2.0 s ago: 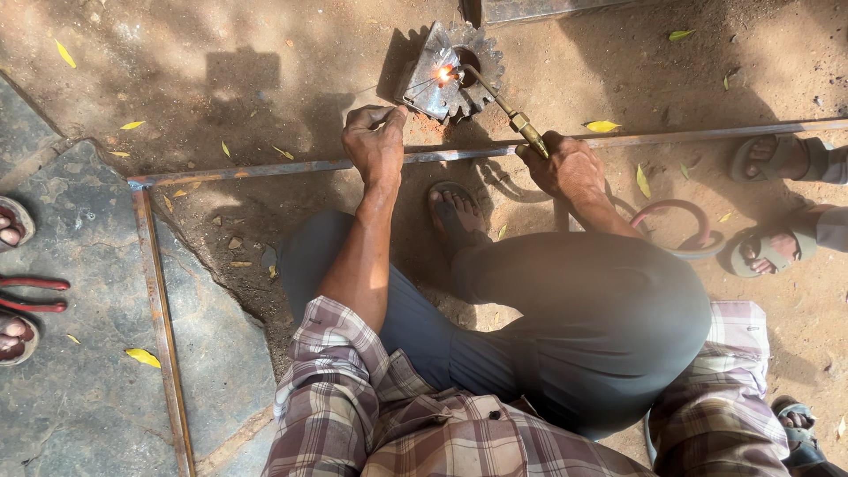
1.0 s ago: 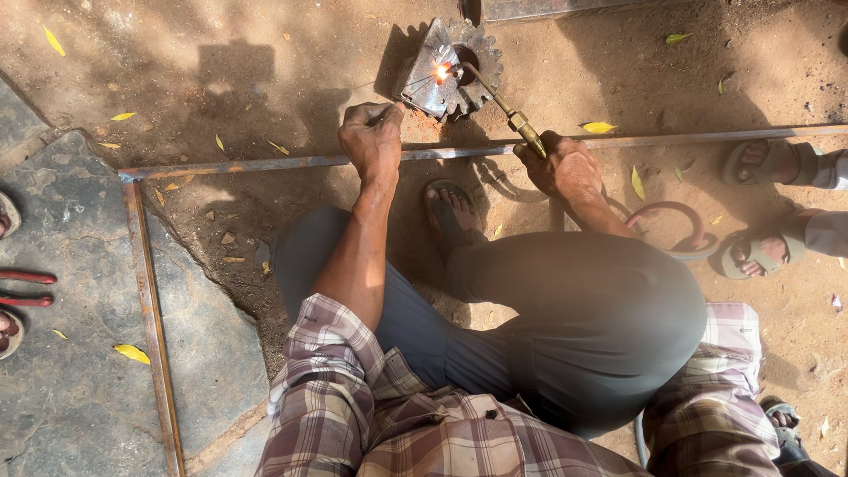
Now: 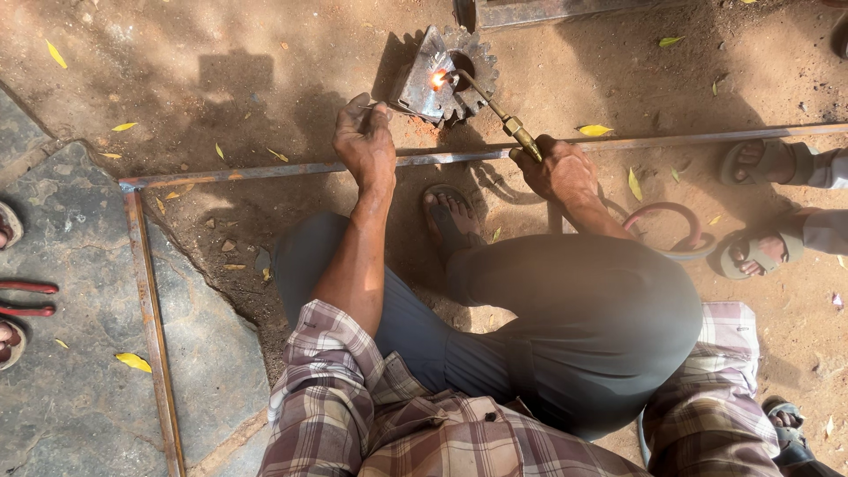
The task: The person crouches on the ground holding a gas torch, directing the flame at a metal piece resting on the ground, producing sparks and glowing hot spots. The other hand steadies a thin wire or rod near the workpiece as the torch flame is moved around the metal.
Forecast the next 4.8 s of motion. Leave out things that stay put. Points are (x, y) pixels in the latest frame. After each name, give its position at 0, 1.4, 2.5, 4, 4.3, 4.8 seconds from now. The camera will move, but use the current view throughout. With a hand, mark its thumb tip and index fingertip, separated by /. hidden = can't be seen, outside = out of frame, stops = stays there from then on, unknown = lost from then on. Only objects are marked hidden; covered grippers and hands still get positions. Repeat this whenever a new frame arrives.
brass gas torch: (511, 126) (505, 128) (504, 130) (505, 129) (523, 117) (529, 139)
thin filler wire rod: (400, 98) (395, 97) (396, 98) (396, 99) (396, 101) (390, 113)
left hand: (379, 107)/(370, 97) (368, 111)/(363, 107) (369, 111)/(364, 107) (366, 112)/(360, 107) (362, 114)/(355, 109) (361, 131)/(356, 128)
right hand: (513, 153)/(536, 167) (508, 158)/(530, 160) (507, 158)/(530, 167) (506, 157)/(526, 165) (525, 152)/(531, 145) (521, 181)/(530, 171)

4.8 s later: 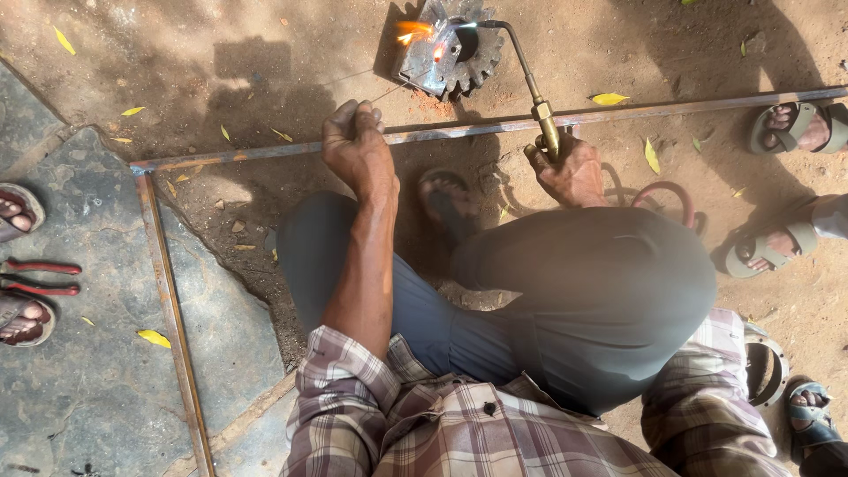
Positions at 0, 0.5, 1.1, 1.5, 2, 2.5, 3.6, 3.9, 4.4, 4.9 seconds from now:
brass gas torch: (541, 111) (516, 122) stops
left hand: (366, 108)/(361, 105) (385, 109)/(378, 106) stops
right hand: (532, 156)/(542, 145) (520, 151)/(533, 150) (520, 149)/(536, 147) (517, 151)/(533, 148) (516, 156)/(531, 138) stops

